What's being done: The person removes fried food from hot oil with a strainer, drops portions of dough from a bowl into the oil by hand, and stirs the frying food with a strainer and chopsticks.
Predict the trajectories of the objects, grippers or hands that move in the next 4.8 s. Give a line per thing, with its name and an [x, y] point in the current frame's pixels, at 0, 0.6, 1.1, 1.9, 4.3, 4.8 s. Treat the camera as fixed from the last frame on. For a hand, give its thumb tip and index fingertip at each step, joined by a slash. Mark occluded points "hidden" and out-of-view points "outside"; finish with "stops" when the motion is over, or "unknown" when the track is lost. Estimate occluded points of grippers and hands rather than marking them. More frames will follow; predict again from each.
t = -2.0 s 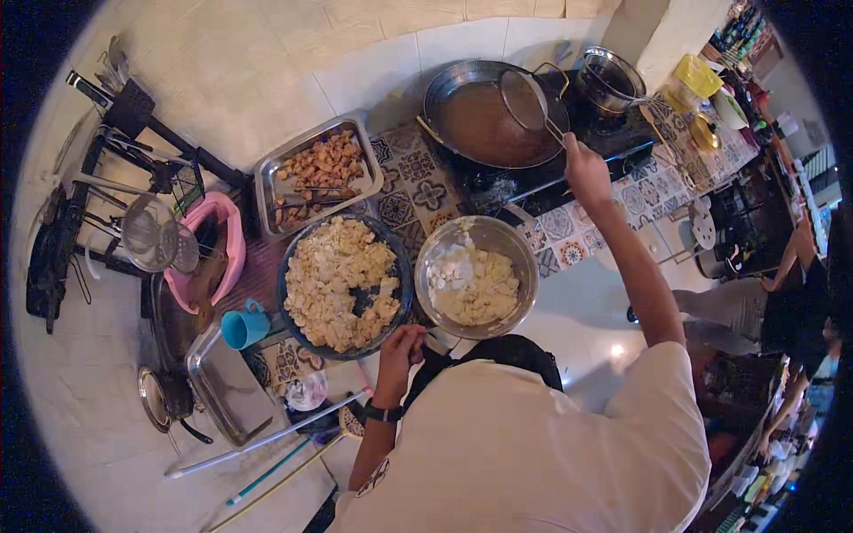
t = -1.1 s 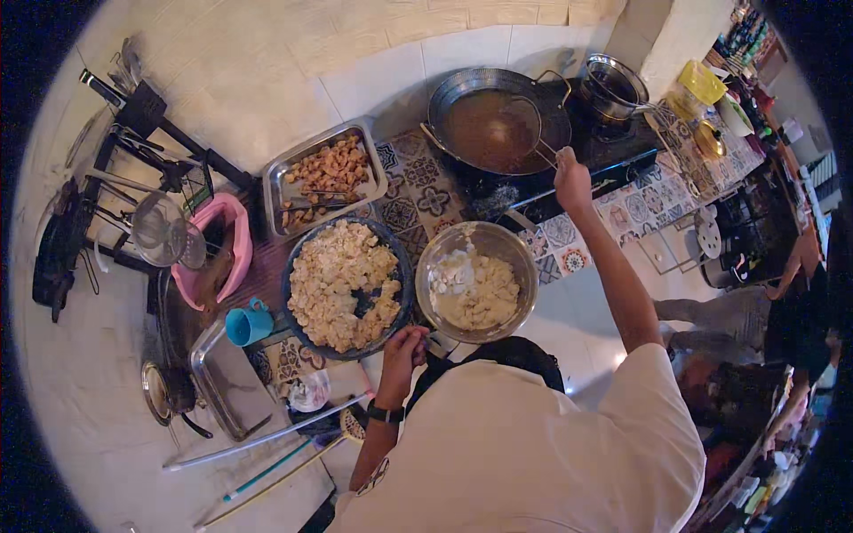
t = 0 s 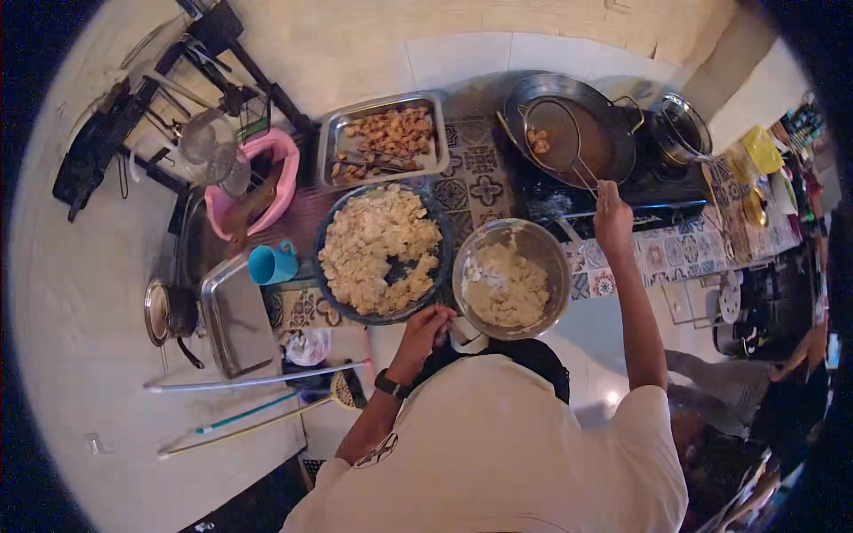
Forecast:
wire mesh strainer: [553, 136] [566, 134] [424, 86] [377, 84] [708, 191] [706, 185]
small bunch of golden fried pieces: [538, 140] [541, 137] [422, 96] hidden hidden hidden
left hand: [444, 312]/[454, 317] [442, 314]/[451, 318] [431, 319]/[440, 322] [399, 326]/[410, 329] [505, 337]/[506, 344] [473, 359]/[473, 358]
right hand: [601, 192]/[600, 185] [608, 190]/[608, 188] [509, 120]/[508, 114] [443, 106]/[448, 89] [684, 227]/[690, 226] [701, 220]/[707, 210]

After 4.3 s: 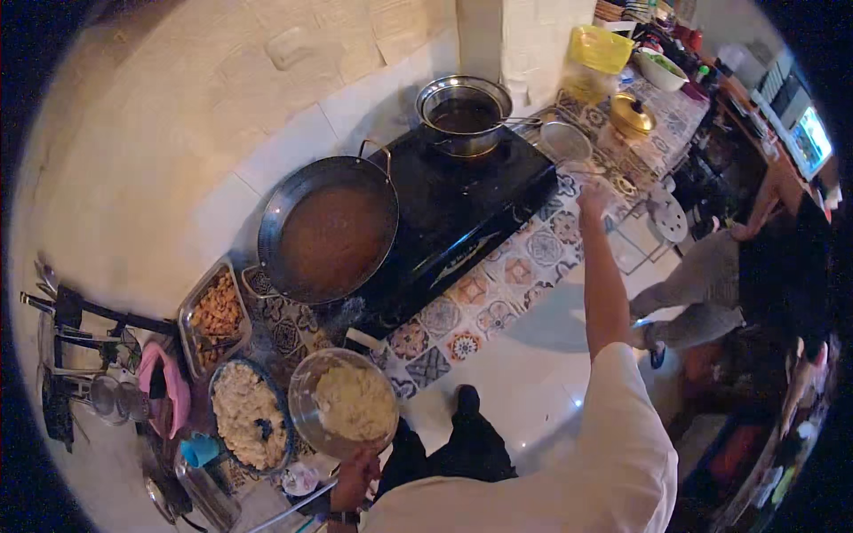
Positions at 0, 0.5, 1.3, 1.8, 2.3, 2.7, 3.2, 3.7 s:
wire mesh strainer: [566, 144] [542, 149] stops
handful of battered dough: hidden hidden hidden [403, 367] [385, 373] [379, 371] [335, 351] [400, 229]
left hand: [371, 451]/[379, 454] [360, 473]/[367, 468] [327, 442]/[346, 443] stops
right hand: [579, 191]/[587, 183] [591, 173]/[591, 156] [400, 389]/[389, 369] [408, 388]/[395, 366] [380, 375]/[373, 368] [382, 381]/[381, 373] [336, 349]/[340, 339] [396, 221]/[399, 212]

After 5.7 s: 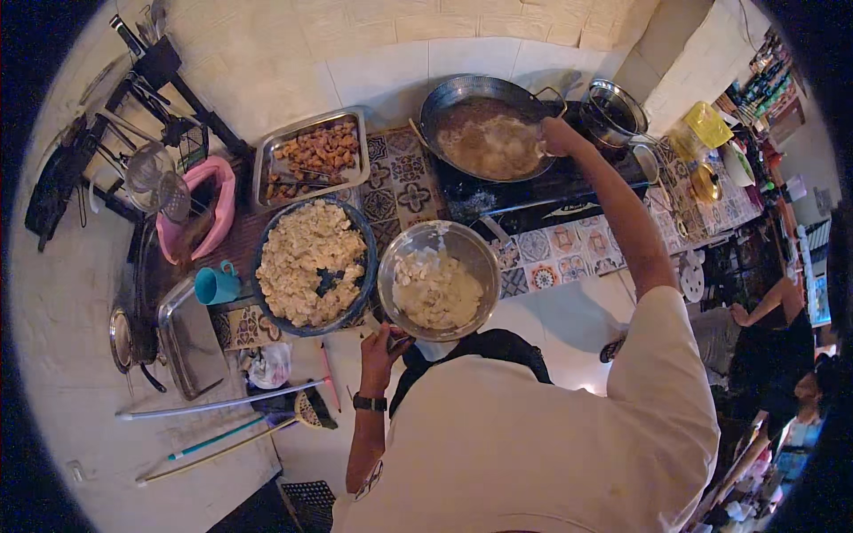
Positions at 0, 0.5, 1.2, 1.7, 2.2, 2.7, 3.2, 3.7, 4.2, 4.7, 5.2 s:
handful of battered dough: hidden hidden [457, 273] [472, 279] [460, 269] [459, 262] [478, 190] [471, 166] hidden hidden hidden
handful of battered dough: hidden hidden hidden hidden hidden hidden hidden hidden hidden [446, 264] [474, 139]
left hand: [382, 326]/[398, 335] [390, 329]/[401, 337] [397, 322]/[403, 319] stops
right hand: [537, 146]/[546, 133] [515, 161]/[514, 164] [456, 275]/[453, 268] [465, 288]/[460, 270] [455, 269]/[455, 270] [458, 268]/[453, 254] [469, 190]/[476, 188] [472, 148]/[470, 136] [434, 288]/[422, 274] [452, 270]/[448, 261] [463, 141]/[467, 129]

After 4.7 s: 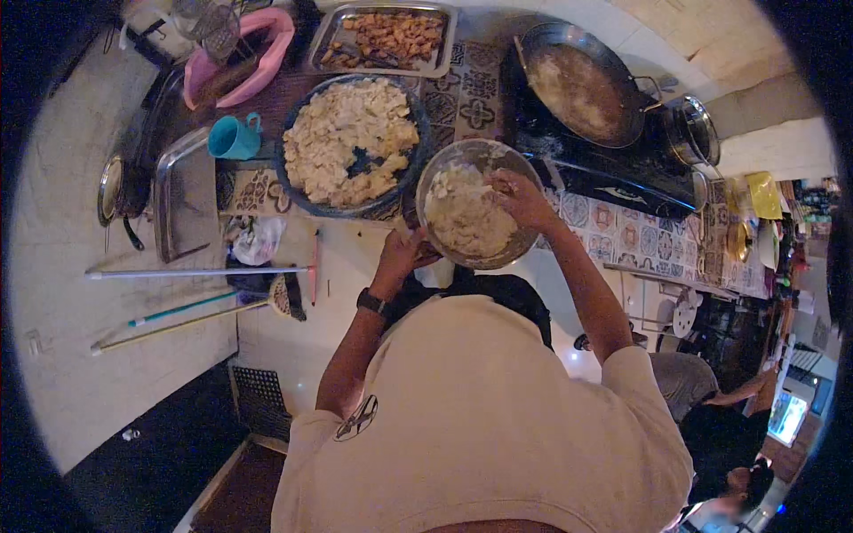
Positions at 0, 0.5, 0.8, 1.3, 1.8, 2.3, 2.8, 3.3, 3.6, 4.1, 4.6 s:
handful of battered dough: [493, 189] [572, 85] [570, 76] hidden hidden hidden hidden hidden hidden hidden hidden
handful of battered dough: hidden hidden hidden hidden [491, 203] [632, 116] hidden hidden hidden hidden hidden
handful of battered dough: hidden hidden hidden hidden hidden hidden hidden hidden [480, 203] [531, 202] [628, 125]
right hand: [497, 197]/[496, 187] [562, 82]/[568, 74] [559, 74]/[564, 69] [458, 219]/[447, 209] [484, 206]/[486, 195] [629, 114]/[641, 120] [569, 161]/[566, 154] [464, 217]/[457, 206] [473, 205]/[475, 198] [531, 199]/[529, 198] [633, 122]/[638, 122]

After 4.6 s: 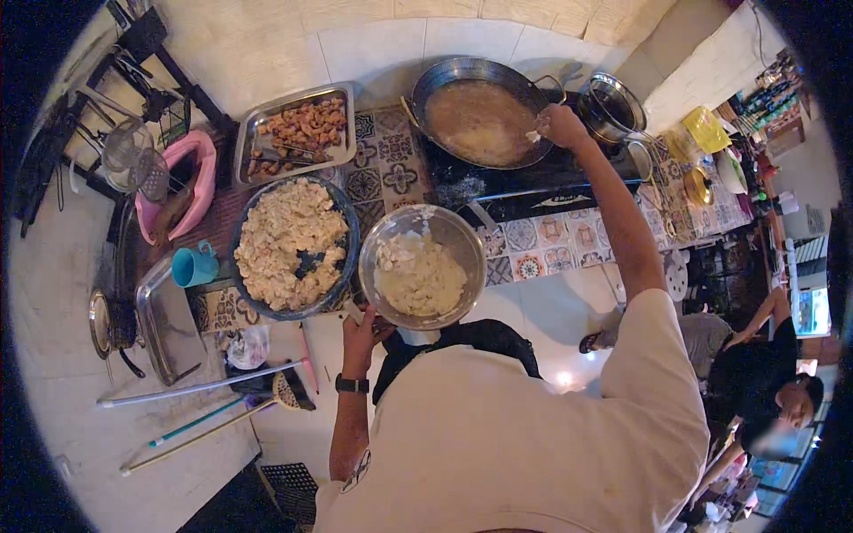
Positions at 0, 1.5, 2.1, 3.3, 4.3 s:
handful of battered dough: hidden hidden hidden [464, 148] [473, 69]
right hand: [540, 125]/[544, 122] [527, 126]/[531, 119] [484, 163]/[481, 153] [474, 140]/[473, 134] [479, 54]/[475, 60]

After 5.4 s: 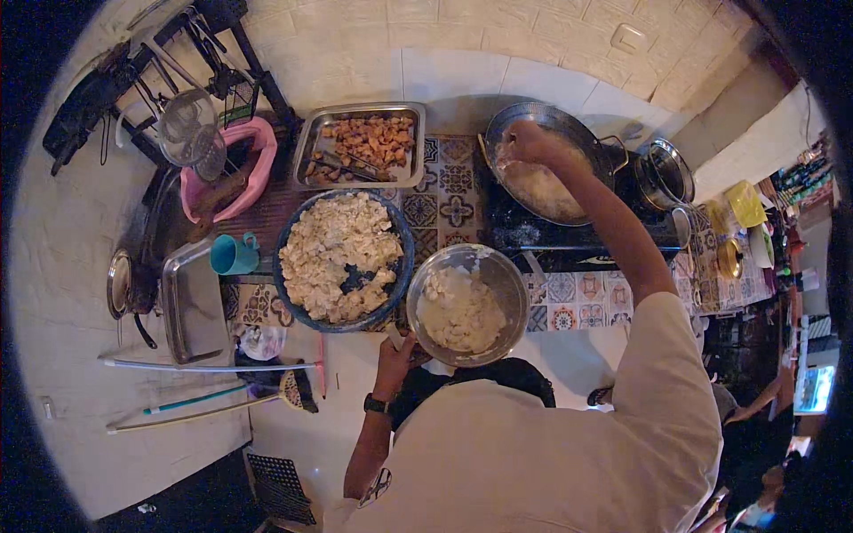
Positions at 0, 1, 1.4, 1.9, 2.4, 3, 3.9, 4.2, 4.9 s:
handful of battered dough: [504, 151] [516, 142] [530, 112] hidden hidden hidden hidden hidden hidden
right hand: [502, 161]/[506, 149] [521, 141]/[524, 132] [527, 115]/[530, 105] [544, 69]/[546, 65] [451, 303]/[441, 287] [465, 282]/[462, 278] [473, 239]/[471, 228] [452, 337]/[438, 325] [499, 272]/[500, 266]

